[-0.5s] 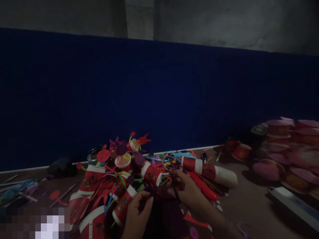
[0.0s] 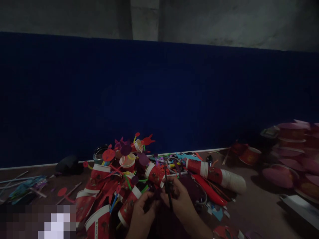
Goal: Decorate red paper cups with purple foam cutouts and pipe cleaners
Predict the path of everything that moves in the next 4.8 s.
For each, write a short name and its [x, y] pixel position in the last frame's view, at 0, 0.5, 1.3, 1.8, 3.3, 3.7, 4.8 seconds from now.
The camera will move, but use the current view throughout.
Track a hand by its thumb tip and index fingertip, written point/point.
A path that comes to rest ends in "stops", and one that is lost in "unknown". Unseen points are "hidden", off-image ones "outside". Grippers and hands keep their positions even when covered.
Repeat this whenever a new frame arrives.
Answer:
dark-handled scissors: [167, 186] [160, 202] [160, 206] [160, 206] [167, 203] [184, 186] hidden
dark purple foam sheet: [188, 189] [188, 189] [188, 189] [188, 189] [188, 189] [188, 189] [176, 214]
round purple foam cutout: [156, 195] [149, 193] [151, 194] [151, 194] [154, 199] [163, 205] hidden
left hand: [159, 199]/[157, 200] [147, 188]/[145, 191] [149, 191]/[148, 194] [149, 190]/[148, 193] [150, 187]/[149, 193] [162, 213]/[163, 214] [152, 202]/[158, 200]
right hand: [159, 197]/[162, 184] [153, 217]/[154, 205] [153, 216]/[146, 196] [151, 213]/[151, 206] [158, 211]/[164, 209] [182, 187]/[185, 182] [186, 193]/[188, 192]

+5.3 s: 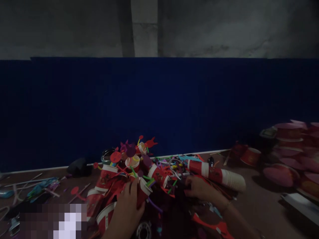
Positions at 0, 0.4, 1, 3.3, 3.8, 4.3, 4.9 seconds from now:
red paper cup with colored stems: [142, 192] [143, 188] [146, 197] [144, 194] stops
dark purple foam sheet: [175, 206] [173, 189] [173, 189] [173, 189] [173, 189] [173, 189] [173, 201]
left hand: [139, 200]/[138, 179] [147, 195]/[137, 175] [158, 204]/[147, 179] [148, 188]/[132, 179] unknown
right hand: [190, 190]/[188, 187] [158, 174]/[154, 176] [155, 181]/[152, 185] [179, 230]/[166, 209] [182, 220]/[172, 211] outside/[150, 235] [193, 185]/[189, 188]

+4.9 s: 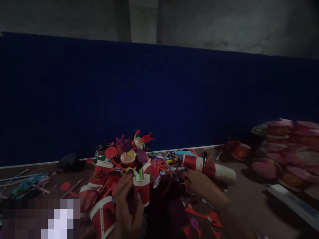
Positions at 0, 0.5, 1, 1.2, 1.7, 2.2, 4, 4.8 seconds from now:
dark purple foam sheet: [169, 196] [171, 192] [173, 189] [173, 189] [173, 189] [173, 189] [173, 189] hidden
small white strip of tape: hidden hidden hidden hidden [172, 176] [173, 168] hidden [145, 166]
left hand: [138, 195]/[133, 181] [170, 224]/[172, 224] [164, 219]/[169, 224] [161, 218]/[167, 223] [167, 182]/[164, 178] [160, 181]/[159, 161] [149, 165]/[150, 166] [132, 169]/[139, 154]

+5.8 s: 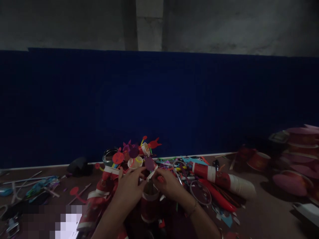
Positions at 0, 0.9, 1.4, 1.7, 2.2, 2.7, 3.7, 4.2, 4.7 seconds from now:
red paper cup with colored stems: [150, 206] [158, 201] [162, 202] [162, 202] [161, 200] [161, 200] [164, 207] [162, 200] [157, 188]
left hand: [143, 180]/[146, 169] [149, 183]/[153, 182] [149, 186]/[153, 188] [154, 183]/[157, 181] [150, 182]/[155, 184] [154, 181]/[156, 177] [157, 187]/[158, 193] [154, 181]/[156, 184] [147, 182]/[156, 175]
right hand: [155, 181]/[153, 183] [158, 182]/[155, 183] [162, 184]/[155, 175] [163, 183]/[156, 172] [158, 182]/[155, 182] [161, 181]/[159, 182] [161, 187]/[162, 189] [161, 176]/[159, 173] [159, 176]/[158, 180]

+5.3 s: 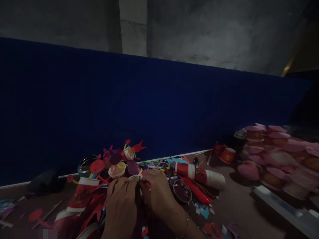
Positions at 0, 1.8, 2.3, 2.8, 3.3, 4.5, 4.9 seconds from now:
red paper cup with colored stems: [137, 188] [134, 188] [135, 189] [138, 192] [141, 211] [145, 215] [145, 216]
round purple foam cutout: hidden hidden hidden hidden [149, 181] [140, 185] [140, 185]
left hand: [132, 189]/[138, 183] [133, 178]/[130, 176] [134, 179]/[131, 176] [135, 181]/[134, 177] [134, 193]/[142, 185] [143, 195]/[145, 187] [143, 197]/[146, 188]
right hand: [141, 183]/[142, 188] [155, 220]/[153, 222] [161, 231]/[159, 227] [165, 199]/[158, 198] [154, 180]/[149, 170] [146, 184]/[147, 178] [146, 185]/[146, 178]

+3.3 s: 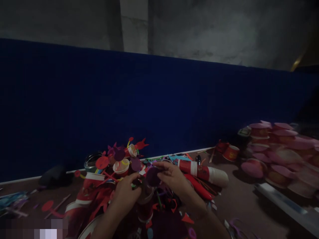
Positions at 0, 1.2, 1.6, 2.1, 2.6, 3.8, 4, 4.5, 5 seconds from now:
red paper cup with colored stems: [145, 204] [149, 209] [150, 209] [150, 208] [150, 209] [148, 194] [148, 194] [150, 185] [143, 177]
round purple foam cutout: [153, 177] [144, 180] [144, 180] [144, 180] [145, 178] [140, 174] [139, 176] [151, 159] [139, 151]
left hand: [139, 187]/[146, 180] [147, 190]/[149, 182] [147, 191]/[149, 184] [145, 185]/[146, 187] [146, 186]/[148, 185] [146, 179]/[147, 172] [145, 178]/[145, 175] [126, 160]/[123, 154] [135, 164]/[138, 158]
right hand: [158, 175]/[152, 166] [149, 179]/[151, 173] [150, 180]/[150, 174] [150, 181]/[149, 175] [149, 181]/[147, 176] [148, 201]/[143, 166] [146, 202]/[142, 168] [149, 181]/[149, 160] [159, 164]/[165, 149]

